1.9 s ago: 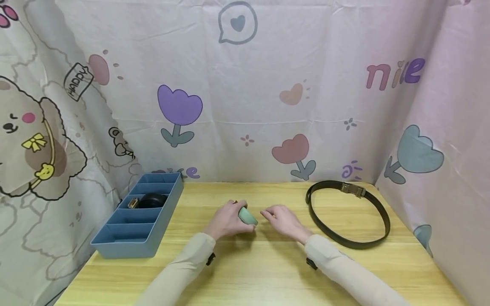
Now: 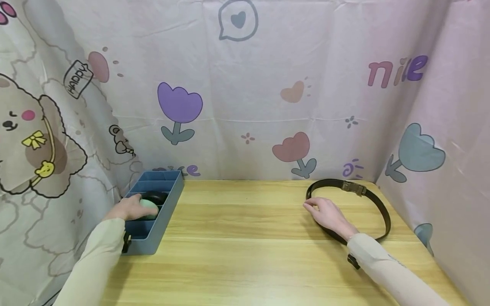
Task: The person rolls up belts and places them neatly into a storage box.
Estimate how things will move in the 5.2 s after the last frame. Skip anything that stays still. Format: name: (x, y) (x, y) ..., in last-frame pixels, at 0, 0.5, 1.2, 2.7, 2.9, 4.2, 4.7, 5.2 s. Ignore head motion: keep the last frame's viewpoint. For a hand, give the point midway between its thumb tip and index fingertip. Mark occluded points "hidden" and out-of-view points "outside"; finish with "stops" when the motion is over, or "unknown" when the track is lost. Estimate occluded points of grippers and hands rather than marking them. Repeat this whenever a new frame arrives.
mint green belt: (149, 207) (148, 212) (142, 215) stops
dark brown belt with metal buckle: (349, 213) (349, 213) (349, 213) (340, 212) (333, 211) (295, 210) (292, 207) (288, 204)
left hand: (140, 204) (137, 210) (150, 206) (228, 233) (235, 233) (244, 226) (238, 230) (240, 237)
right hand: (301, 205) (300, 208) (310, 210) (291, 209) (285, 211) (264, 219) (284, 214) (281, 207)

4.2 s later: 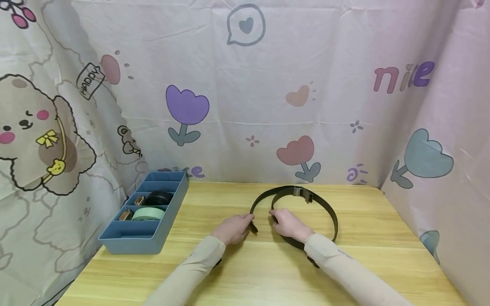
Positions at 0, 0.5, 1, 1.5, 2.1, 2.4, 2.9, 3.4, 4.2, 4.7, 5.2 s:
dark brown belt with metal buckle: (299, 212) (296, 210) (292, 206) (285, 205) (287, 205) stops
left hand: (247, 228) (242, 232) (243, 238) (250, 239) (256, 242) (257, 245) (260, 248) (259, 246) (259, 241) (257, 242) (263, 241)
right hand: (267, 221) (287, 216) (285, 210) (258, 229) (260, 237) (260, 243) (260, 241) (260, 242) (262, 238) (261, 240) (260, 228)

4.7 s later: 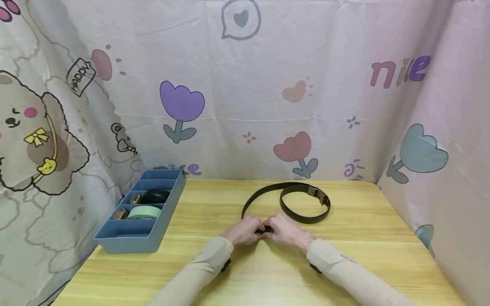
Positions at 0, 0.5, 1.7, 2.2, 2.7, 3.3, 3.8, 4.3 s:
right hand: (258, 237) (258, 226) (263, 239) stops

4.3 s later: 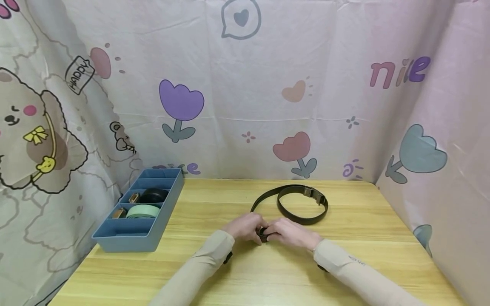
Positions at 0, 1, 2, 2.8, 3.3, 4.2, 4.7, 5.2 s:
dark brown belt with metal buckle: (283, 207) (283, 208) (282, 210) (280, 211) (278, 211) stops
right hand: (260, 242) (264, 240) (262, 242) (260, 242) (260, 240) (257, 241) (256, 240) (268, 218)

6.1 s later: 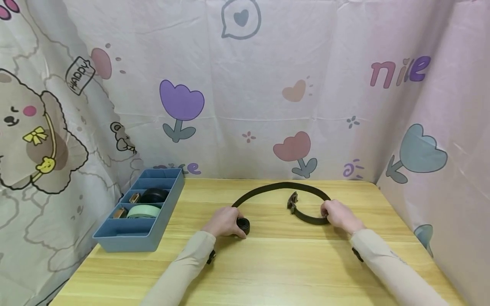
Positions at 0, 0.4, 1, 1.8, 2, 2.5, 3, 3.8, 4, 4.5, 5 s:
left hand: (240, 234) (240, 234) (240, 234) (246, 242) (248, 242) (253, 242) (254, 242) (253, 243) (254, 243) stops
right hand: (323, 218) (293, 211) (317, 215) (276, 221) (262, 231) (255, 239) stops

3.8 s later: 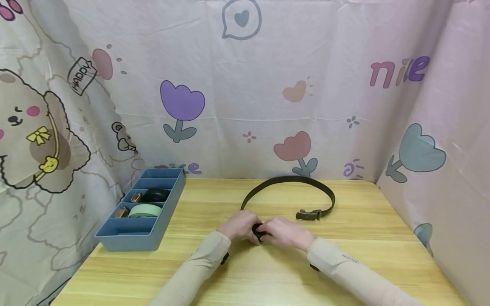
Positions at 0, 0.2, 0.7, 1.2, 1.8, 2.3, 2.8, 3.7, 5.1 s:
dark brown belt with metal buckle: (277, 209) (278, 210) (277, 211) (275, 212) (274, 214) (273, 215) (271, 216) stops

